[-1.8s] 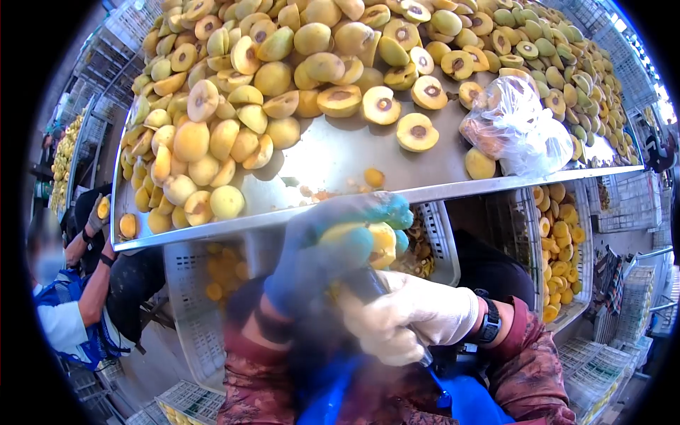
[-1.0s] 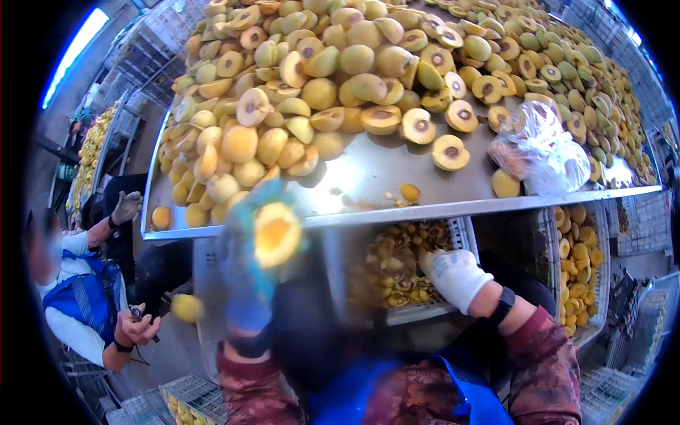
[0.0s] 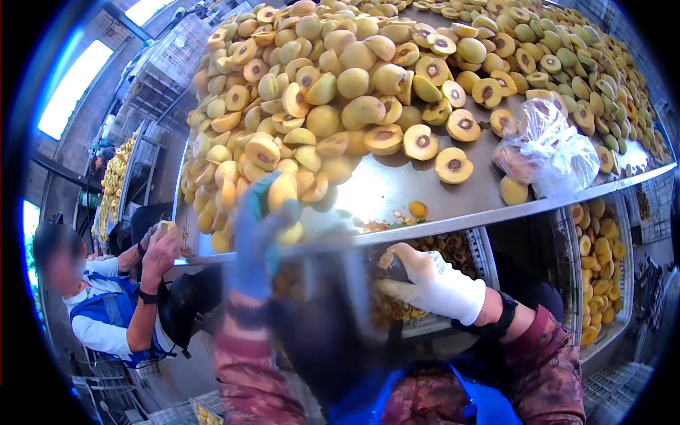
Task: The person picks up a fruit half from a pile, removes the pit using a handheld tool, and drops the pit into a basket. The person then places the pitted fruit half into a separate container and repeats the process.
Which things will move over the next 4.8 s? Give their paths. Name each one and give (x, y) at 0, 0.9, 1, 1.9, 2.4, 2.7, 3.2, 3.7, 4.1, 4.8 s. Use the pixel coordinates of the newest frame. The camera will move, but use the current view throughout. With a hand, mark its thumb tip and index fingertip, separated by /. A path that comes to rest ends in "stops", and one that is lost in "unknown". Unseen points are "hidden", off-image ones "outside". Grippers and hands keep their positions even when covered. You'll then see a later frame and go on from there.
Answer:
black-handled pitting tool: (393, 268) (436, 216) (438, 214) (402, 260) (399, 268) (400, 275) (398, 282) (404, 292) (402, 287) (411, 285)
orange-yellow peach half: (283, 195) (411, 213) (406, 228) (395, 237) (397, 247) (406, 251) (410, 250) (408, 257) (407, 254) (408, 251)
peach pit: hidden (409, 218) (403, 232) (389, 240) (386, 250) (392, 261) hidden hidden hidden hidden
left hand: (286, 204)/(280, 175) (395, 235)/(393, 192) (385, 220)/(389, 199) (367, 217)/(384, 196) (380, 226)/(390, 209) (395, 228)/(401, 224) (408, 237)/(409, 227) (415, 260)/(423, 245) (407, 239)/(413, 230) (377, 227)/(414, 219)
right hand: (383, 290)/(387, 265) (414, 230)/(420, 216) (422, 225)/(433, 203) (412, 243)/(394, 259) (399, 274)/(398, 271) (398, 290)/(404, 270) (396, 298)/(397, 281) (399, 313)/(400, 306) (394, 307)/(394, 294) (404, 307)/(410, 312)

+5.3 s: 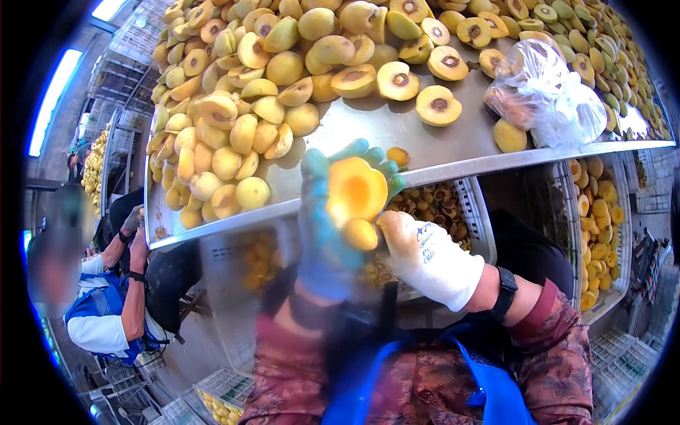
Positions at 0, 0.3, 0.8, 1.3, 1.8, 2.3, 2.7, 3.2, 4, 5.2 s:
black-handled pitting tool: (380, 242) (387, 239) (395, 235) (385, 234) (380, 206) (385, 192) (381, 204) (374, 234) (379, 242) (376, 243)
orange-yellow peach half: (356, 191) (264, 209) hidden hidden hidden hidden hidden hidden hidden hidden
pale green-yellow peach half: (253, 192) (253, 191) (252, 188) (277, 175) (288, 157) (352, 175) (355, 184) (356, 197) (382, 203) (352, 200)
peach pit: (360, 234) (384, 245) hidden hidden hidden hidden hidden hidden hidden hidden
peach pit: hidden hidden hidden hidden (290, 154) (359, 175) (365, 183) (365, 203) hidden hidden
left hand: (307, 155)/(363, 145) (213, 189)/(258, 162) (266, 194)/(238, 186) (295, 184)/(263, 168) (238, 154)/(291, 131) (304, 151)/(352, 134) (322, 168)/(345, 138) (356, 195)/(346, 161) (380, 179)/(391, 171) (381, 191)/(371, 175)
right hand: (379, 258)/(379, 231) (411, 245)/(406, 234) (405, 239)/(403, 225) (391, 247)/(390, 223) (365, 235)/(369, 195) (377, 209)/(391, 187) (376, 204)/(379, 212) (374, 259)/(374, 228) (369, 259)/(373, 227) (363, 266)/(362, 247)

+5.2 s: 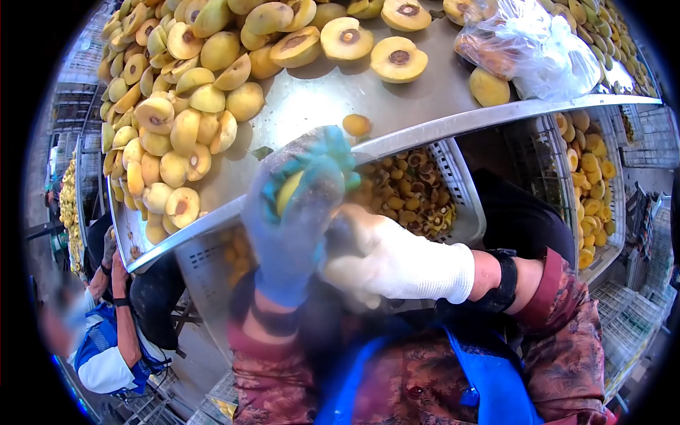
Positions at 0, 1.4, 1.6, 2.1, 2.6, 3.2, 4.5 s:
black-handled pitting tool: (340, 236) (346, 268) (348, 265) (372, 220) (339, 220) (367, 148) (328, 214)
pale green-yellow peach half: (297, 191) (329, 199) (275, 175) hidden hidden hidden hidden
yellow peach half: (155, 116) (155, 116) (155, 116) (155, 116) (148, 126) (318, 176) (297, 190)
peach pit: hidden (329, 219) (326, 253) hidden hidden hidden hidden
left hand: (331, 175)/(317, 155) (296, 183)/(345, 136) (188, 150)/(280, 110) (157, 238)/(122, 216) (156, 135)/(144, 114) (293, 163)/(305, 126) (267, 200)/(274, 135)
right hand: (326, 270)/(325, 242) (326, 322)/(343, 311) (339, 279)/(329, 242) (389, 217)/(385, 211) (341, 242)/(330, 213) (349, 163)/(340, 104) (319, 212)/(321, 209)

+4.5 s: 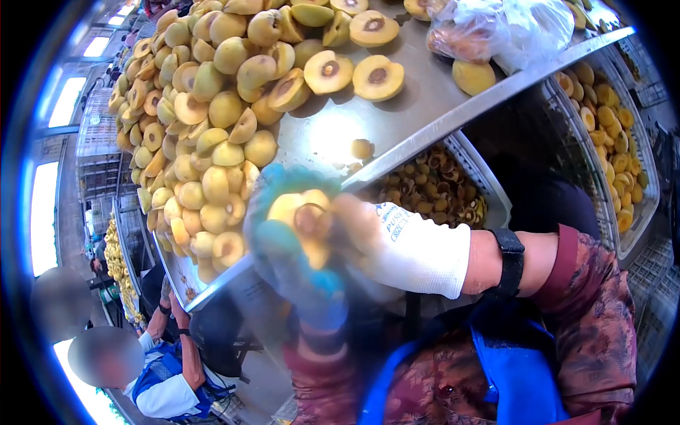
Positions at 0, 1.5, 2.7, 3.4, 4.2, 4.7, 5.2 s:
black-handled pitting tool: (340, 236) (364, 263) (343, 239) (353, 213) (361, 236) (351, 230) (359, 242)
yellow peach half: (216, 184) (216, 184) (274, 219) (317, 212) (332, 219) (308, 206) (328, 211)
peach pit: (310, 220) (350, 267) hidden hidden hidden hidden hidden
peach pit: hidden hidden (269, 219) (319, 209) (336, 218) (321, 207) (332, 217)
left hand: (275, 238)/(276, 184) (235, 209)/(283, 166) (232, 218)/(259, 184) (268, 209)/(297, 163) (292, 214)/(312, 174) (304, 221)/(273, 165) (300, 202)/(324, 164)
right hand: (328, 236)/(336, 232) (388, 267)/(377, 252) (339, 264)/(333, 228) (350, 239)/(363, 210) (367, 238)/(366, 235) (345, 256)/(344, 224) (342, 279)/(341, 269)

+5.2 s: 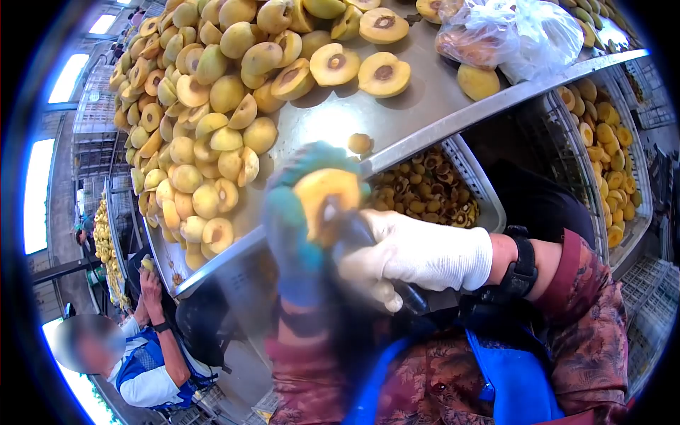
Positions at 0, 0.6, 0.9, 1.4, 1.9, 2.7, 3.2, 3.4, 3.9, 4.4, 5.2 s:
black-handled pitting tool: (355, 236) (358, 250) (362, 244) (371, 271) (355, 285) (396, 228) (330, 275) (332, 265) (362, 237) (348, 241) (321, 211)
yellow peach half: (326, 202) (340, 211) (335, 205) (344, 233) (316, 241) (208, 269) (274, 266) (274, 263) (225, 312) hidden hidden
yellow peach half: (218, 234) (218, 234) (218, 234) (218, 234) (218, 234) (218, 234) (218, 234) (218, 234) (218, 234) (218, 233) (280, 201)
peach pit: (330, 208) (339, 223) (339, 216) hidden hidden hidden hidden hidden hidden hidden hidden
left hand: (300, 191)/(326, 155) (291, 222)/(324, 164) (309, 195)/(326, 151) (367, 240)/(368, 201) (324, 247)/(346, 191) (160, 268)/(199, 223) (238, 270)/(274, 205) (247, 266)/(274, 209) (210, 305)/(214, 286) (219, 235)/(199, 232) (228, 190)/(272, 166)
right hand: (337, 272)/(335, 262) (349, 284)/(348, 263) (356, 278)/(348, 251) (361, 306)/(381, 300) (347, 318)/(381, 329) (413, 223)/(406, 217) (343, 289)/(335, 263) (355, 265)/(337, 254) (381, 228)/(371, 221) (372, 233)/(359, 227) (316, 235)/(321, 203)

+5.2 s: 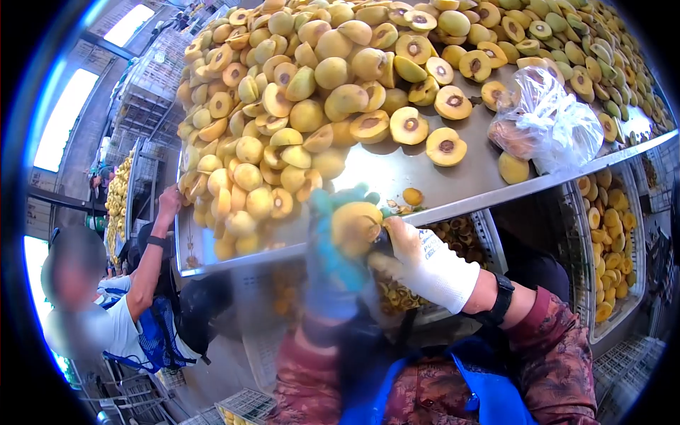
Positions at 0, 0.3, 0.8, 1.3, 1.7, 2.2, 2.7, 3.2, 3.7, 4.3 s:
black-handled pitting tool: (382, 242) (386, 236) (379, 256) (384, 267) (394, 277) (384, 278) (407, 265) (404, 262) (402, 256) (399, 250)
yellow peach half: (356, 226) (363, 221) (367, 229) (379, 239) (382, 250) (378, 238) (360, 234) (393, 243) (396, 235) (410, 220)
peach pit: (363, 228) (367, 224) (368, 234) (375, 246) (372, 252) (368, 258) hidden hidden hidden hidden
left hand: (327, 207)/(354, 197) (338, 205)/(353, 181) (337, 215)/(362, 200) (368, 221)/(375, 213) (354, 230)/(365, 224) (335, 214)/(373, 202) (303, 206)/(371, 196) (356, 220)/(400, 213) (374, 223)/(389, 210) (399, 218)/(412, 207)
right hand: (375, 260)/(382, 237) (383, 250)/(392, 235) (386, 238)/(384, 270) (381, 282)/(389, 265) (386, 306)/(392, 305) (379, 295)/(381, 278) (407, 282)/(409, 256) (420, 264)/(414, 253) (417, 256)/(421, 247) (413, 259)/(396, 231)

